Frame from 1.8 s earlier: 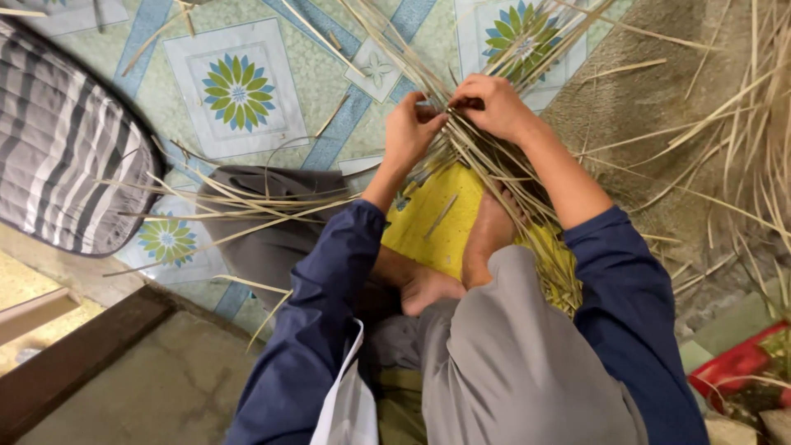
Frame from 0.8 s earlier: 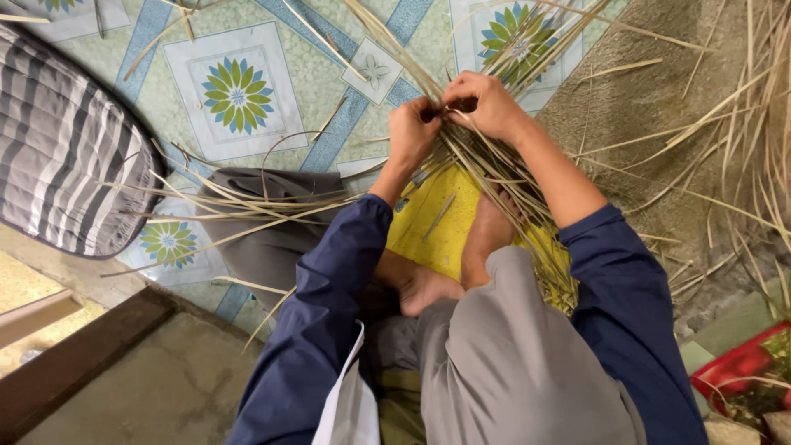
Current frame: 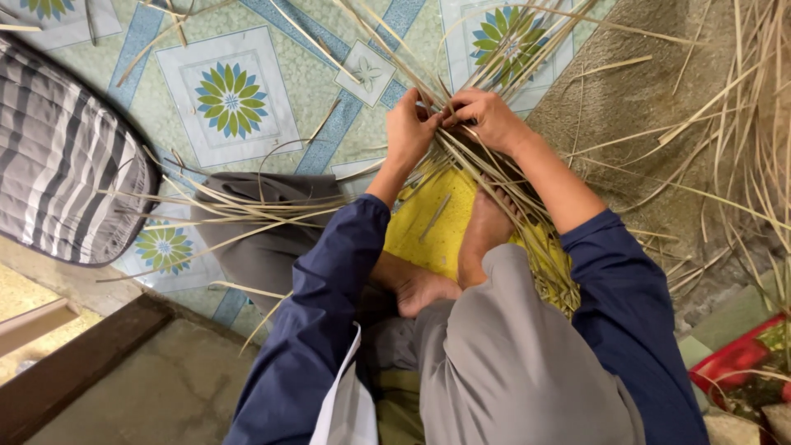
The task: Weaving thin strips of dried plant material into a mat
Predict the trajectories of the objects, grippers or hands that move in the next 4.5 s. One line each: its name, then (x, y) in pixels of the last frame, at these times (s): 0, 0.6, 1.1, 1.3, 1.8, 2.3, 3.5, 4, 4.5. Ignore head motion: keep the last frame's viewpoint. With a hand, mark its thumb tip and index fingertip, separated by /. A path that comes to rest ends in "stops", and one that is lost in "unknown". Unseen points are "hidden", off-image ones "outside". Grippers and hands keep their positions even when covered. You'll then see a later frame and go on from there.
left hand: (441, 119)/(429, 104) (433, 120)/(424, 102) (437, 116)/(425, 104) (440, 120)/(432, 107) (435, 129)/(425, 107) (435, 125)/(433, 117) (436, 129)/(440, 121) (441, 124)/(436, 115) (439, 124)/(432, 109)
right hand: (446, 130)/(447, 127) (445, 108)/(438, 107) (480, 217)/(452, 154) (745, 291)/(637, 149) (455, 128)/(446, 120) (441, 138)/(439, 115) (441, 123)/(440, 112) (444, 128)/(445, 110) (444, 127)/(444, 103)

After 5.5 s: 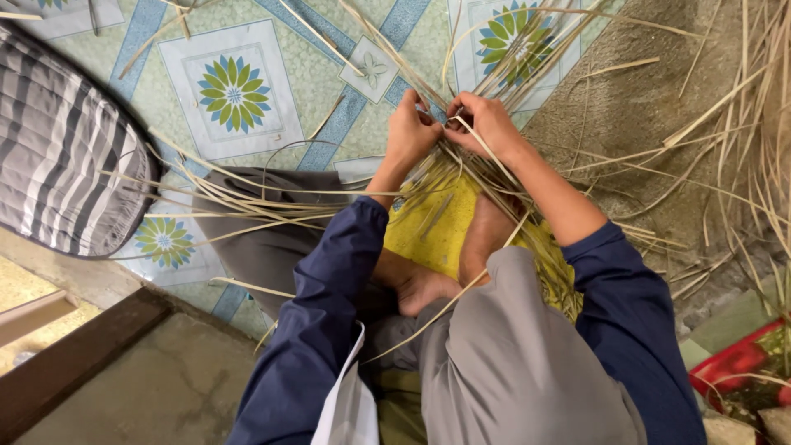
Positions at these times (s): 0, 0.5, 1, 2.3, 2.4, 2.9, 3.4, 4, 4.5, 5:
partly woven bunch of dried plant strips: (446, 142) (448, 143) (449, 138) (447, 140) (448, 142) (452, 134) (442, 136) (453, 129) (456, 124) (454, 117)
left hand: (440, 126)/(427, 108) (442, 127)/(431, 108) (439, 131)/(436, 125) (442, 124)/(438, 108) (450, 123)/(443, 96) outside/(331, 14) (432, 137)/(429, 127) (441, 124)/(434, 125) (443, 121)/(437, 121) (438, 117)/(432, 112)
right hand: (446, 134)/(450, 116) (455, 136)/(454, 115) (450, 124)/(446, 117) (447, 142)/(452, 127) (448, 147)/(453, 132) (440, 146)/(449, 138) (439, 137)/(453, 125) (452, 140)/(461, 122) (452, 134)/(463, 112) (453, 130)/(463, 113)

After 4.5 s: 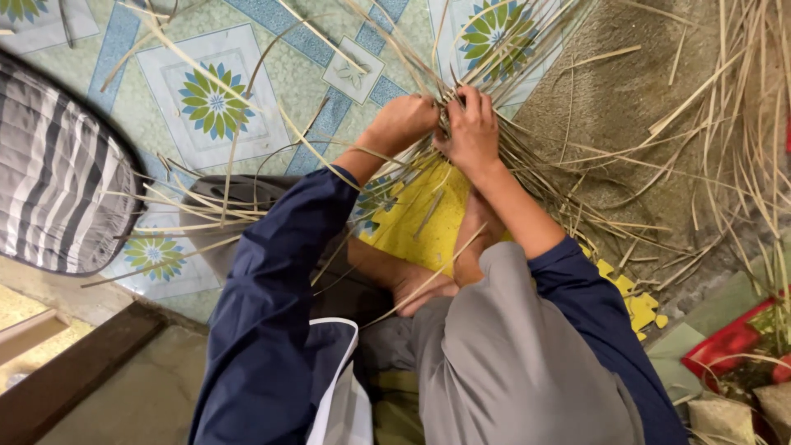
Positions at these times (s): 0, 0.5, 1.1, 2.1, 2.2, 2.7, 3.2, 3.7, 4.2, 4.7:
partly woven bunch of dried plant strips: (444, 119) (441, 112) (445, 115) (441, 116) (443, 116) (452, 117) (447, 123) (458, 123) (451, 118) (470, 120)
left hand: (431, 116)/(425, 116) (425, 112)/(418, 108) (431, 116)/(428, 113) (436, 101)/(424, 106) (435, 92)/(424, 103) outside (448, 161)/(452, 100) (455, 156)/(465, 100) (434, 107)/(468, 72) (446, 103)/(474, 81)
right hand: (441, 129)/(450, 106) (442, 125)/(451, 107) (446, 121)/(448, 112) (440, 127)/(450, 114) (438, 123)/(450, 113) (444, 120)/(452, 119) (442, 127)/(451, 112) (431, 143)/(457, 115) (455, 152)/(450, 144) (551, 208)/(546, 213)

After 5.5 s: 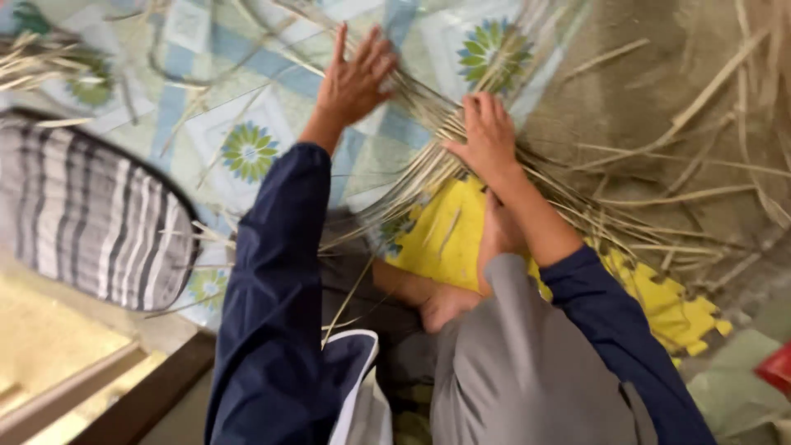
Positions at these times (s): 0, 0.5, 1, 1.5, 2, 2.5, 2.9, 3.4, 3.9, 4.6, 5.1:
left hand: (391, 83)/(388, 49) (454, 147)/(456, 96) (457, 142)/(457, 99) (456, 138)/(446, 94) (458, 98)/(457, 89) (450, 102)/(452, 99) (454, 105)/(452, 104) (452, 108)/(447, 112) (448, 107)/(446, 112) (438, 82)/(443, 50) (446, 133)/(439, 89)
right hand: (448, 137)/(466, 94) (447, 143)/(461, 114) (489, 134)/(494, 110) (463, 155)/(470, 128) (481, 128)/(476, 122) (477, 100)/(475, 86) (464, 99)/(465, 93) (464, 104)/(466, 101) (455, 121)/(457, 120) (451, 235)/(425, 234) (460, 167)/(496, 119)

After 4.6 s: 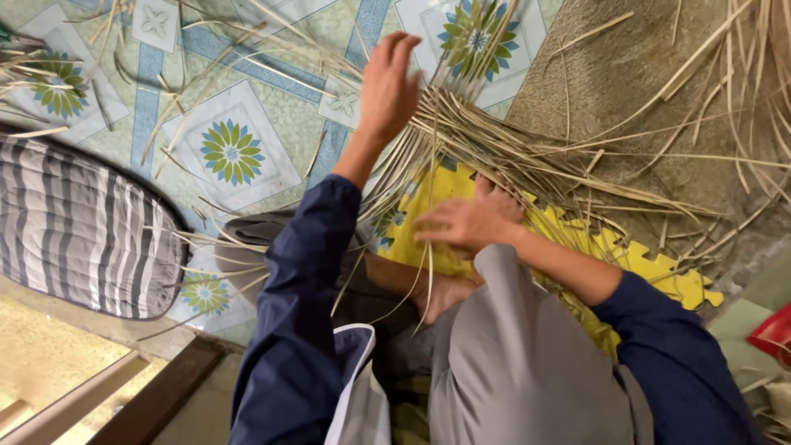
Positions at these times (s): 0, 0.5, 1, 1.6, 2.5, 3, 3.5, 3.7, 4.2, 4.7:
partly woven bunch of dried plant strips: (439, 119) (444, 121) (442, 123) (430, 126) (435, 123) (426, 120) (419, 119) (421, 118) (419, 123) (424, 118)
left hand: (417, 75)/(418, 41) (429, 127)/(419, 81) (432, 129)/(422, 79) (414, 99)/(419, 88) (431, 94)/(432, 96) (400, 71)/(408, 68) (393, 85)/(379, 81) (386, 96)/(387, 96) (386, 95)/(380, 87) (338, 31)/outside
right hand: (442, 231)/(415, 232) (447, 160)/(480, 108) (440, 161)/(468, 110) (455, 111)/(429, 104) (453, 111)/(435, 98) (449, 105)/(427, 94) (426, 106)/(421, 93) (427, 107)/(418, 93) (427, 110)/(420, 95) (436, 111)/(435, 78)

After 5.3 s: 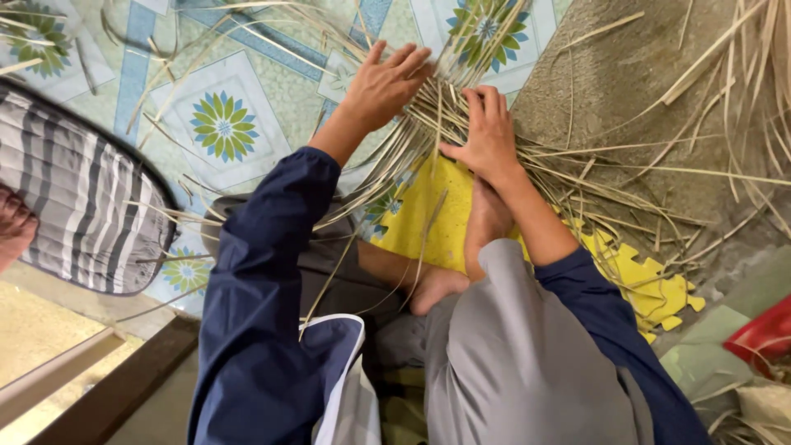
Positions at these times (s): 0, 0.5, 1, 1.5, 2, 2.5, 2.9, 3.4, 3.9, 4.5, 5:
left hand: (403, 93)/(430, 58) (441, 146)/(431, 131) (438, 137)/(427, 127) (433, 113)/(429, 115) (430, 120)/(428, 116) (427, 136)/(421, 136) (437, 140)/(432, 143) (430, 142)/(428, 138) stops
right hand: (442, 142)/(465, 90) (462, 136)/(464, 89) (462, 125)/(458, 93) (460, 118)/(457, 88) (461, 116)/(460, 85) (443, 137)/(450, 85) (447, 130)/(448, 88) (442, 124)/(446, 85) (442, 119)/(447, 81) (437, 123)/(448, 78) (444, 120)/(448, 77)

